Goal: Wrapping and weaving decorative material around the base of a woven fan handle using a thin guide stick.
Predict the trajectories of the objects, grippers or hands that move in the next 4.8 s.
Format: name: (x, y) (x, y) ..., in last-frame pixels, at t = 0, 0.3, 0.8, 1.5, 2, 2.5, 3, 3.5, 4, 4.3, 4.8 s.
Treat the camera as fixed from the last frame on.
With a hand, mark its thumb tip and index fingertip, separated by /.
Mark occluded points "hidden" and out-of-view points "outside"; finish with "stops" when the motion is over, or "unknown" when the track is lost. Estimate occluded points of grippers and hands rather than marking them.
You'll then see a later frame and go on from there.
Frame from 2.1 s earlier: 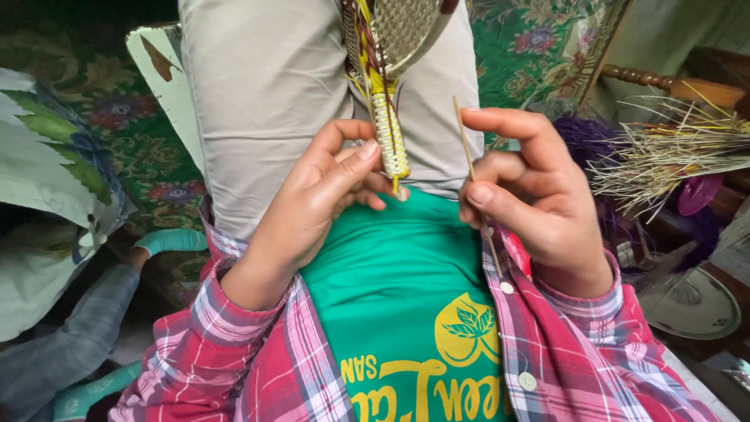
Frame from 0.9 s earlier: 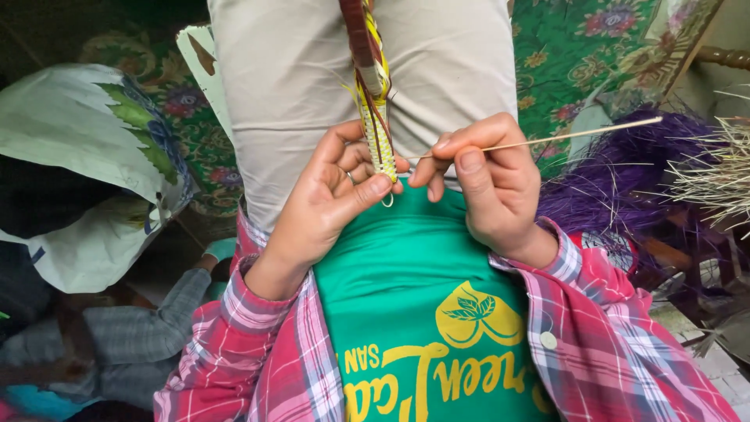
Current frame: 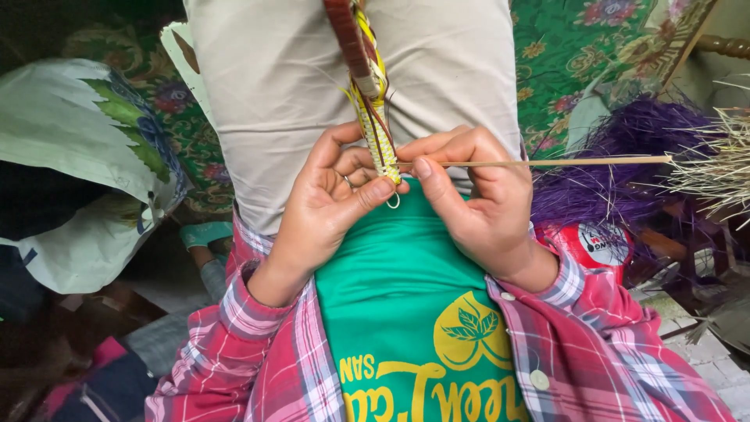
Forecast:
woven fan with yellow handle: (367, 82) (359, 75) (356, 77) (377, 77) (374, 73) (369, 72) (358, 72) (351, 68) (349, 69) (347, 67) (342, 69)
thin guide stick: (537, 162) (514, 113) (457, 114) (487, 109) (540, 82) (480, 103) (474, 102) (476, 107) (481, 115) (485, 120) (435, 122)
left hand: (385, 189)/(367, 133) (384, 181)/(364, 132) (352, 117)/(335, 96) (403, 160)/(400, 156) (391, 169)/(391, 169) (380, 214)/(378, 210) (356, 162)/(344, 172) (351, 165)/(340, 173) (348, 164)/(339, 173) (345, 165)/(335, 176) (341, 167)/(331, 177)
right hand: (421, 159)/(425, 166) (414, 144)/(420, 151) (397, 144)/(402, 151) (427, 212)/(463, 170) (458, 158)/(416, 162) (428, 140)/(421, 129) (408, 140)/(417, 140) (408, 142)/(420, 140) (411, 144)/(422, 144) (411, 146)/(423, 147) (396, 145)/(392, 146)

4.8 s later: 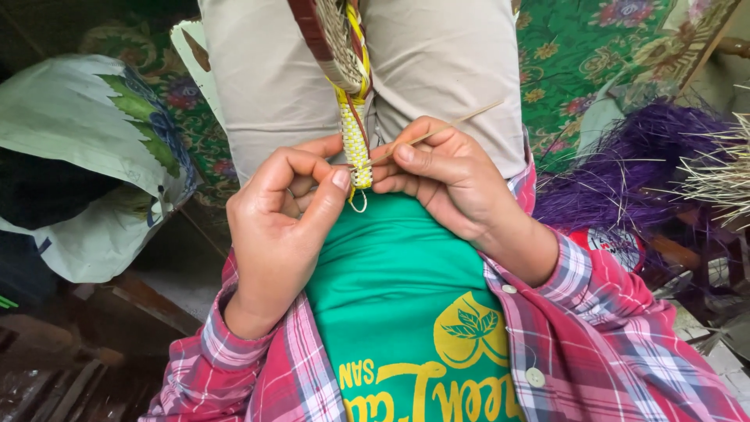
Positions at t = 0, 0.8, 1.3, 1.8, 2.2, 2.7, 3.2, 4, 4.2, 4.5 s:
woven fan with yellow handle: (349, 77) (350, 75) (352, 74) (342, 74) (345, 76) (342, 76) (342, 77) (390, 67) stops
thin guide stick: (441, 130) (454, 126) (469, 135) (435, 127) (480, 151) (434, 133) (436, 135) (549, 125) (570, 114) (497, 103)
left hand: (345, 174)/(335, 184) (347, 172)/(337, 185) (351, 172)/(341, 183) (340, 173)/(330, 186) (342, 175)/(331, 188) (339, 173)/(328, 189) (338, 169)/(331, 184) (400, 162)/(391, 174) (391, 160)/(385, 172) (398, 154)/(390, 168)
right hand: (401, 152)/(398, 153) (407, 152)/(408, 150) (409, 157)/(411, 154) (394, 151)/(389, 149) (408, 163)/(413, 162) (392, 155)/(391, 156) (393, 158)/(391, 155) (490, 135)/(472, 134) (492, 131)/(468, 136) (426, 163)/(427, 149)

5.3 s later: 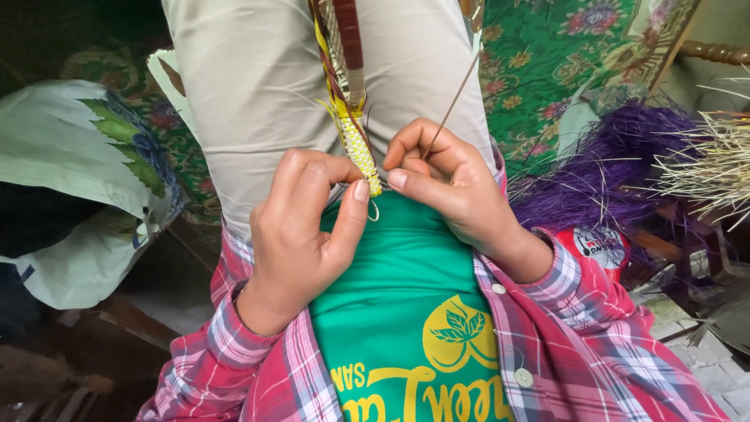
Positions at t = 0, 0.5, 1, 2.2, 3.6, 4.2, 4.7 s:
woven fan with yellow handle: (347, 89) (347, 94) (342, 92) (327, 88) (325, 78) (327, 81) (340, 75)
thin guide stick: (452, 105) (448, 121) (462, 101) (455, 75) (448, 170) (444, 155) (457, 128)
left hand: (358, 182)/(356, 180) (373, 183)/(371, 180) (373, 203)/(329, 135) (344, 183)/(348, 155) (350, 180)/(330, 152) (354, 180)/(334, 142) (336, 185)/(340, 174)
right hand: (389, 173)/(391, 166) (380, 182)/(385, 174) (400, 170)/(410, 172) (385, 159)/(409, 162) (368, 171)/(359, 165) (374, 158)/(362, 159) (396, 145)/(387, 138)

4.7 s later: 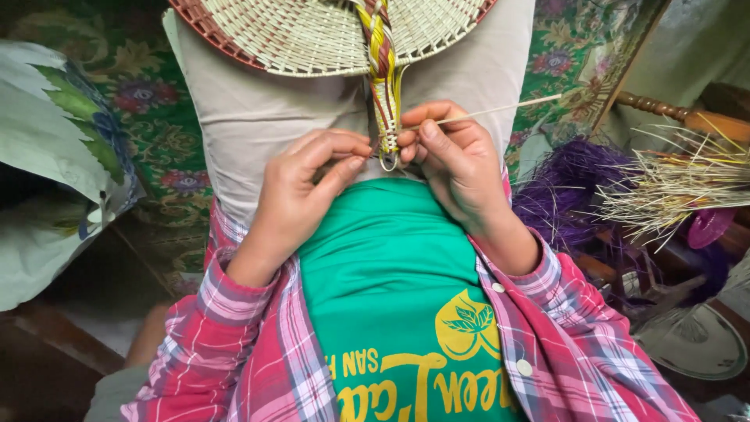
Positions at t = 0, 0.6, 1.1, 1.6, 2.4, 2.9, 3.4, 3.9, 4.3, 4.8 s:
thin guide stick: (483, 113) (485, 106) (486, 105) (486, 106) (490, 102) (493, 102) (441, 71) (515, 63) (494, 71) (562, 87)
left hand: (361, 159)/(367, 148) (390, 162)/(392, 155) (381, 145)/(370, 148) (374, 138)/(366, 135) (373, 130)/(368, 130) (394, 137)/(373, 120) (400, 143)/(376, 109) (404, 146)/(397, 106) (406, 140)/(397, 105) (406, 144)/(393, 130)
right hand: (424, 125)/(411, 119) (428, 116)/(426, 113) (429, 115)/(431, 112) (427, 112)/(430, 110) (435, 109)/(437, 106) (449, 110)/(442, 113) (390, 132)/(406, 116) (446, 114)/(453, 115) (424, 120)/(436, 119) (540, 96)/(487, 108)

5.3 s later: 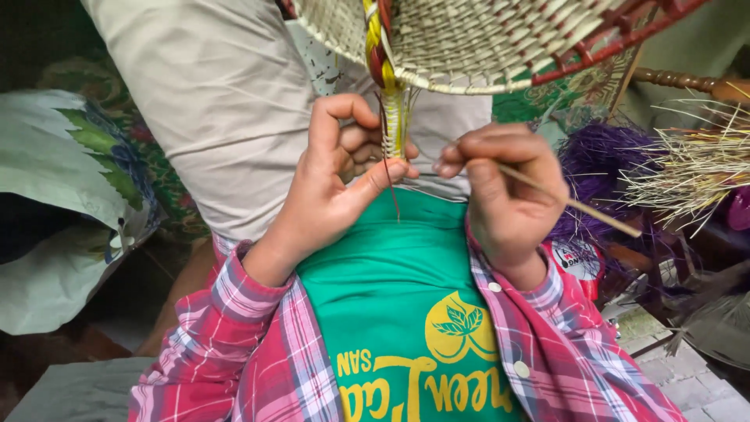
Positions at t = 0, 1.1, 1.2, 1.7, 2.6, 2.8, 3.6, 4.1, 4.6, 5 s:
woven fan with yellow handle: (393, 59) (376, 84) (375, 84) (370, 84) (356, 93) (360, 94) (367, 96) (366, 97) (378, 90) (378, 87)
thin guide stick: (545, 191) (497, 241) (496, 238) (506, 170) (508, 183) (502, 202) (505, 209) (505, 205) (476, 146) (477, 143)
left hand: (399, 166)/(368, 131) (398, 188)/(378, 144) (398, 188)/(377, 134) (398, 189)/(376, 128) (371, 196)/(381, 194) (369, 199)/(382, 198) (381, 212)/(390, 205) (381, 210)/(392, 203) (350, 178)/(338, 148) (373, 180)/(378, 160)
right hand: (479, 160)/(477, 147) (434, 205)/(425, 195) (431, 198)/(423, 189) (446, 164)/(438, 157) (446, 185)/(435, 180) (431, 194)/(422, 188) (423, 190)/(417, 191) (417, 185)/(412, 185) (433, 158)/(423, 158) (416, 175)/(425, 163)

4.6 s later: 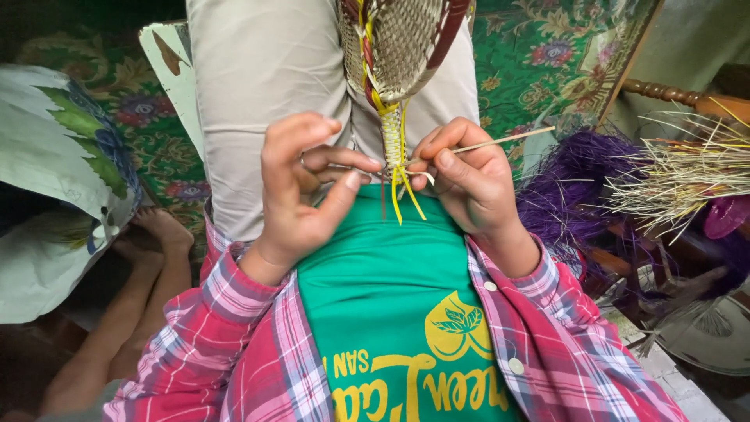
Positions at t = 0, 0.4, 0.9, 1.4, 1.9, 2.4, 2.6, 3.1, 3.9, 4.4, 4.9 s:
woven fan with yellow handle: (389, 82) (388, 79) (386, 82) (388, 84) (376, 78) (389, 71) (390, 69) (391, 66) (400, 67) (403, 65) (385, 74)
thin guide stick: (483, 144) (485, 141) (488, 143) (485, 145) (487, 141) (502, 126) (490, 134) (511, 138) (460, 104) (519, 70) (491, 108)
left hand: (356, 171)/(348, 138) (378, 174)/(384, 154) (384, 176)/(381, 159) (376, 182)/(383, 174) (373, 169)/(360, 177) (377, 169)/(366, 176) (379, 168)/(367, 174) (386, 164)/(373, 170) (404, 160)/(391, 158) (367, 130)/(383, 130) (390, 161)/(405, 133)
right hand: (439, 155)/(428, 154) (422, 171)/(431, 159) (393, 197)/(396, 154) (392, 202)/(387, 199) (421, 221)/(402, 212) (456, 155)/(452, 192) (458, 146)/(444, 167) (473, 142)/(472, 146) (422, 159)/(426, 139) (457, 139)/(460, 138) (413, 161)/(431, 160)

